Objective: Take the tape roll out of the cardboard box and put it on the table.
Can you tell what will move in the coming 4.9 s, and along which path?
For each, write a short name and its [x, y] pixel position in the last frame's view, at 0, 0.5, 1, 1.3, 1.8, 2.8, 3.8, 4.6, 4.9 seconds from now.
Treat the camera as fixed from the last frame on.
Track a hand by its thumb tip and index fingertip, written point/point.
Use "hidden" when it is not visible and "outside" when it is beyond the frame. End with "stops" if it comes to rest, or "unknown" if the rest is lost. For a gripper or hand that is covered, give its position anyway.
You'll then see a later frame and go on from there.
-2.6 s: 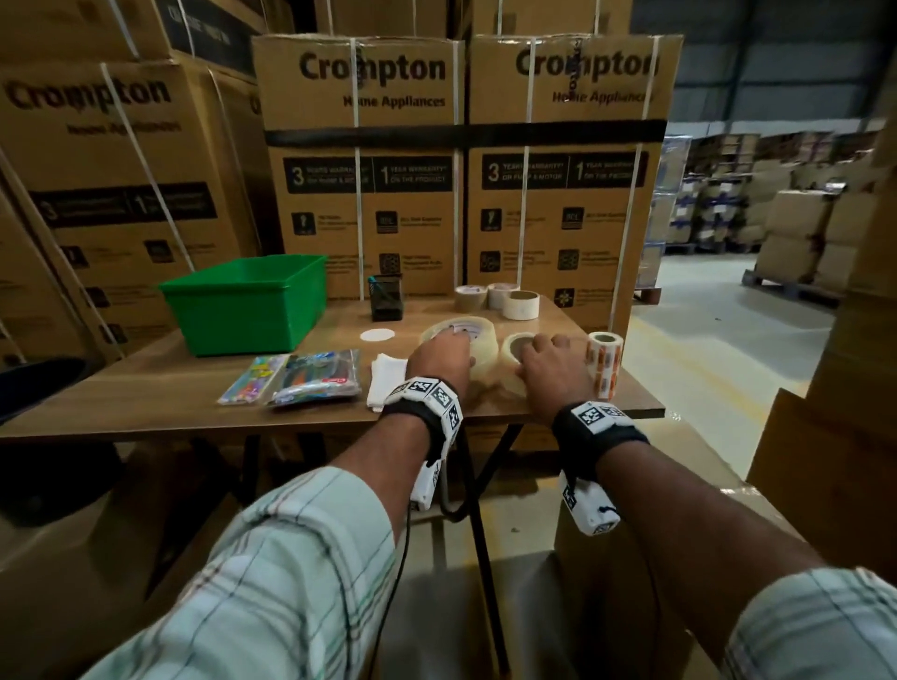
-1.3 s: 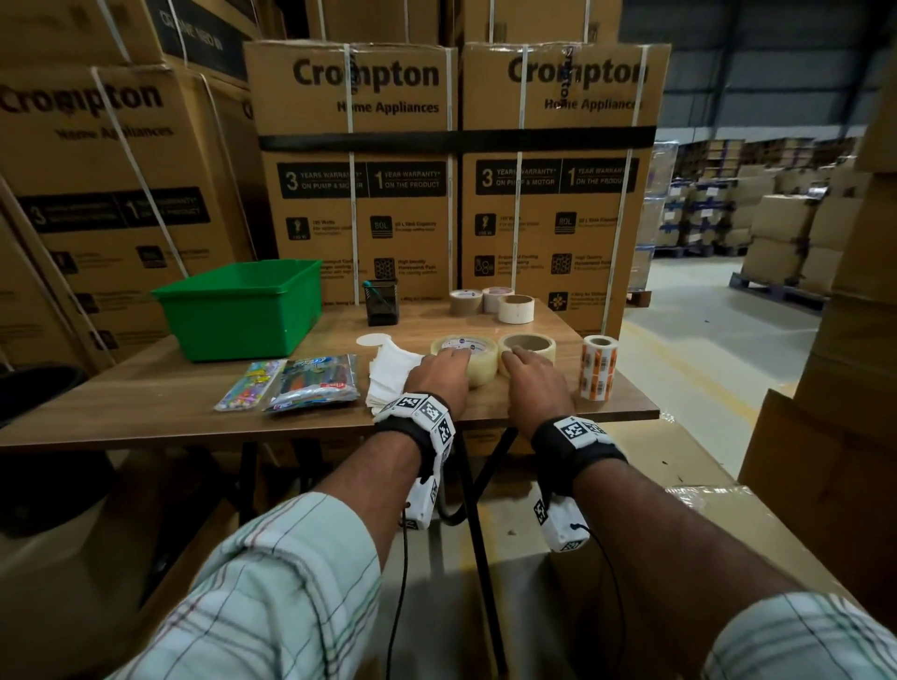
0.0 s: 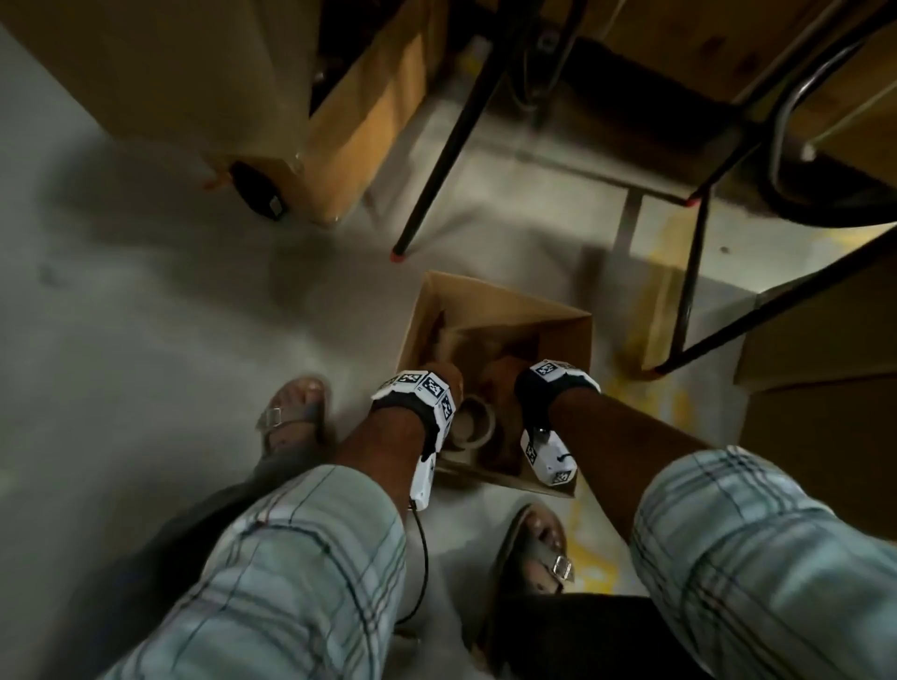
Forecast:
clear tape roll with brown core: [469, 422] [478, 406] [486, 390] [536, 376] [685, 359] hidden outside stops

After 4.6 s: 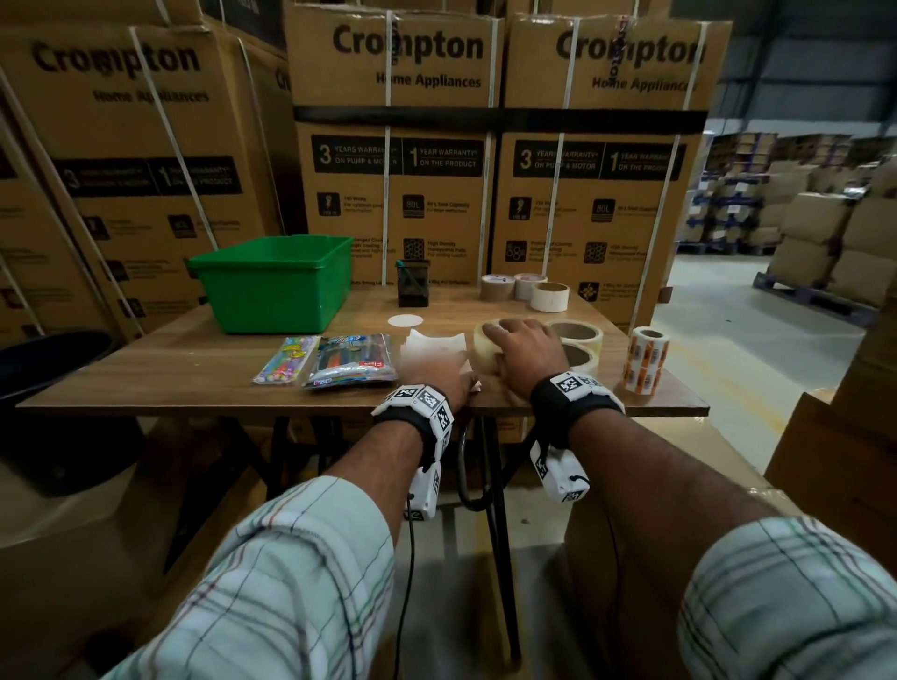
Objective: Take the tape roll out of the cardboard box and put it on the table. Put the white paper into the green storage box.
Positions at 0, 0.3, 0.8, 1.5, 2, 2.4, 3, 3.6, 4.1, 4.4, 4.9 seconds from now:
small open cardboard box: outside outside outside outside [338, 650] [336, 622] [345, 559] [353, 565] stops
left hand: [471, 372]/[464, 356] [427, 393]/[429, 374] [291, 575]/[296, 585] outside [273, 657]/[266, 654] outside/[274, 653] [285, 601]/[284, 600] [294, 551]/[292, 536] [290, 445]/[298, 424] [320, 353]/[328, 347] [361, 269]/[371, 279]
right hand: [497, 354]/[485, 326] [461, 397]/[448, 372] [318, 610]/[321, 622] outside [404, 633]/[398, 612] [386, 631]/[403, 629] [393, 583]/[398, 578] [378, 548]/[380, 529] [350, 465]/[349, 450] [364, 377]/[360, 366] [407, 297]/[403, 293]

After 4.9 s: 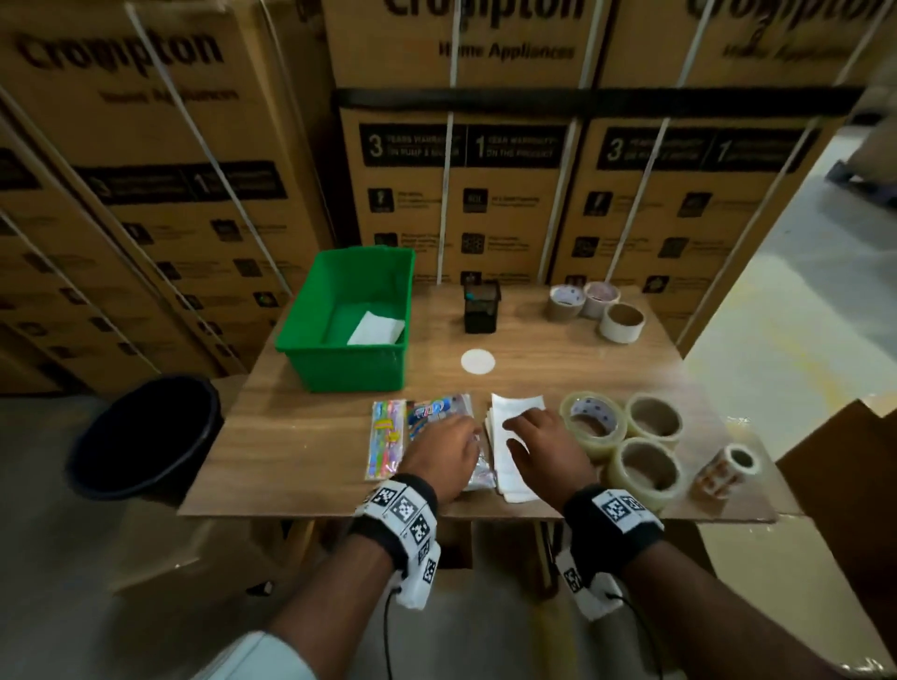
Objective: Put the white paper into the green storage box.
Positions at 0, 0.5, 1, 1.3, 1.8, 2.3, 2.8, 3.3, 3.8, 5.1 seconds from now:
stack of white paper: [514, 443] [514, 443] [514, 443] [514, 443] [515, 443] [515, 323] [449, 301] [373, 281] [362, 284] [365, 320]
left hand: [476, 437]/[481, 430] [488, 420]/[495, 414] [493, 447]/[493, 451] [489, 453]/[495, 454] [487, 459]/[499, 445] [497, 318]/[499, 339] [441, 297]/[433, 305] [354, 276]/[353, 290] [331, 287]/[331, 278] [341, 305]/[339, 307]
right hand: [516, 450]/[509, 437] [531, 440]/[534, 417] [534, 453]/[536, 430] [519, 459]/[536, 419] [539, 442]/[542, 436] [535, 335]/[537, 322] [459, 361]/[465, 287] [378, 286]/[389, 273] [371, 285]/[379, 283] [372, 307]/[386, 314]

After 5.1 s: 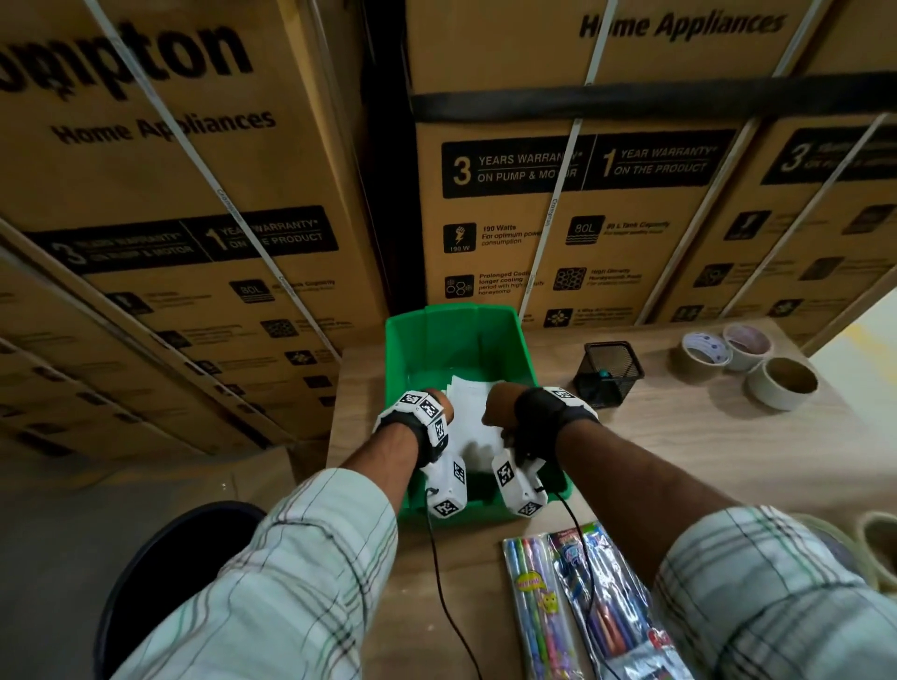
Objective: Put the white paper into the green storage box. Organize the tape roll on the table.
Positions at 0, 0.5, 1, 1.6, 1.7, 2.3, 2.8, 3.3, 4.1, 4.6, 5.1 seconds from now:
small white tape roll: [782, 383] [782, 383] [782, 383] [782, 383] [782, 383] [789, 384] [771, 385] [849, 412] outside outside outside
small tape roll with pinkish core: [746, 346] [746, 346] [746, 346] [746, 346] [746, 346] [746, 346] [757, 342] [763, 359] outside stops
left hand: [447, 415]/[436, 408] [506, 405]/[515, 410] [710, 530]/[710, 526] [771, 484]/[765, 482] [778, 464]/[771, 465] [793, 365]/[786, 372] [778, 358]/[774, 353] [780, 373]/[780, 366] [883, 471]/[894, 481] [757, 380]/[756, 362] [743, 380]/[734, 370]
right hand: [484, 408]/[496, 408] [546, 425]/[530, 424] [759, 568]/[729, 553] [833, 507]/[806, 493] [841, 481]/[819, 472] [845, 370]/[826, 367] [823, 393]/[808, 386] outside outside outside [868, 435]/[846, 424]

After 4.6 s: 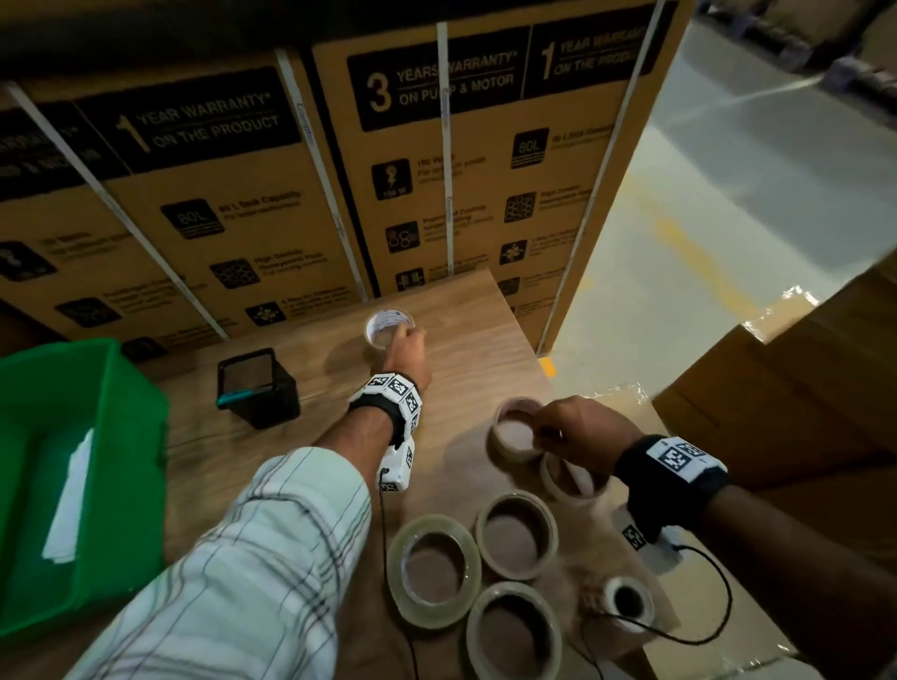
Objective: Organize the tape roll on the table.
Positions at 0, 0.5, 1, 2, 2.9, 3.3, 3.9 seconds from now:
clear tape roll with printed white core: [433, 569] [433, 569] [433, 569] [433, 569] [433, 569] [441, 574] [403, 556]
clear tape roll with brown core: [516, 534] [516, 534] [516, 534] [516, 534] [516, 534] [509, 537] [497, 541]
small white tape roll: [572, 477] [572, 477] [572, 477] [561, 474] [562, 458] stops
small brown tape roll with white core: [388, 332] [390, 333] [457, 361] [556, 399] stops
left hand: [420, 359]/[427, 336] [414, 360]/[415, 347] [468, 384]/[476, 383] [528, 413]/[550, 420] [454, 495]/[472, 486] [427, 618]/[435, 574] [400, 609]/[409, 569]
right hand: [541, 441]/[528, 430] [499, 407]/[487, 396] [511, 399]/[501, 388] [573, 447]/[571, 439] [501, 496]/[497, 476] [484, 600]/[482, 571] [503, 572]/[497, 549]

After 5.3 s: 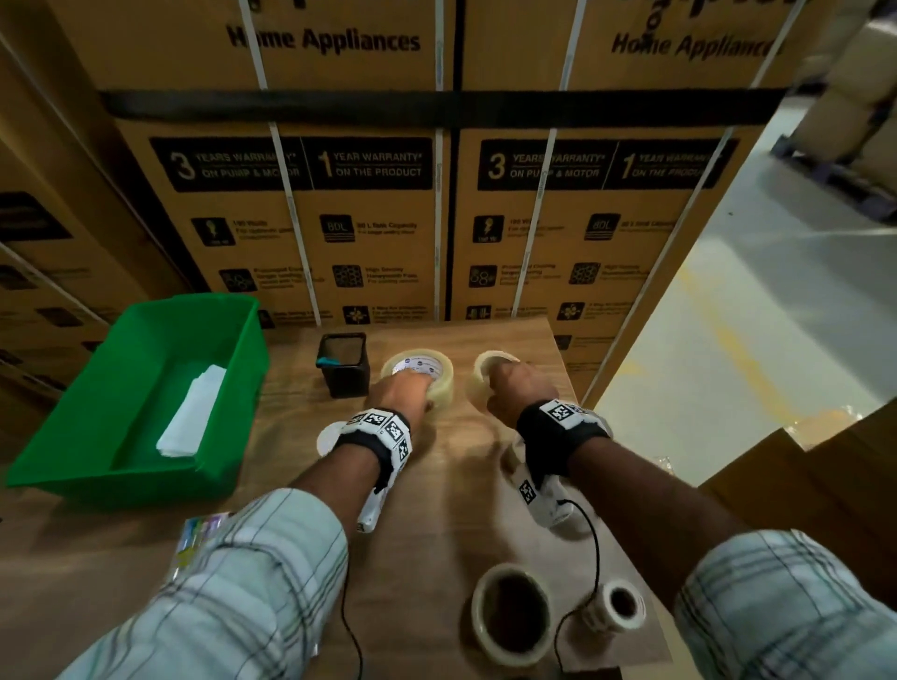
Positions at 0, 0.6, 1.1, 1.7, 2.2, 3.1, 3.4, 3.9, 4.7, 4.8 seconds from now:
clear tape roll with printed white core: [418, 379] [440, 364] stops
clear tape roll with brown core: [493, 377] [501, 359] stops
clear tape roll with brown core: [512, 613] [512, 613] [512, 613] [512, 613] [506, 612] [458, 445] [471, 403] [472, 392] [457, 422] [457, 422]
left hand: [427, 397]/[433, 376] [439, 368]/[445, 366] [437, 371]/[452, 365] [470, 473]/[475, 462] [450, 593]/[463, 580] [410, 485]/[420, 483] [417, 436]/[425, 435] [423, 425]/[429, 423] [389, 493]/[400, 486] [392, 521]/[405, 512]
right hand: [492, 396]/[495, 379] [490, 360]/[486, 355] [493, 364]/[491, 358] [498, 480]/[497, 465] [499, 661]/[495, 621] [458, 469]/[453, 455] [467, 416]/[465, 412] [466, 403]/[462, 400] [433, 506]/[437, 501] [441, 535]/[445, 532]

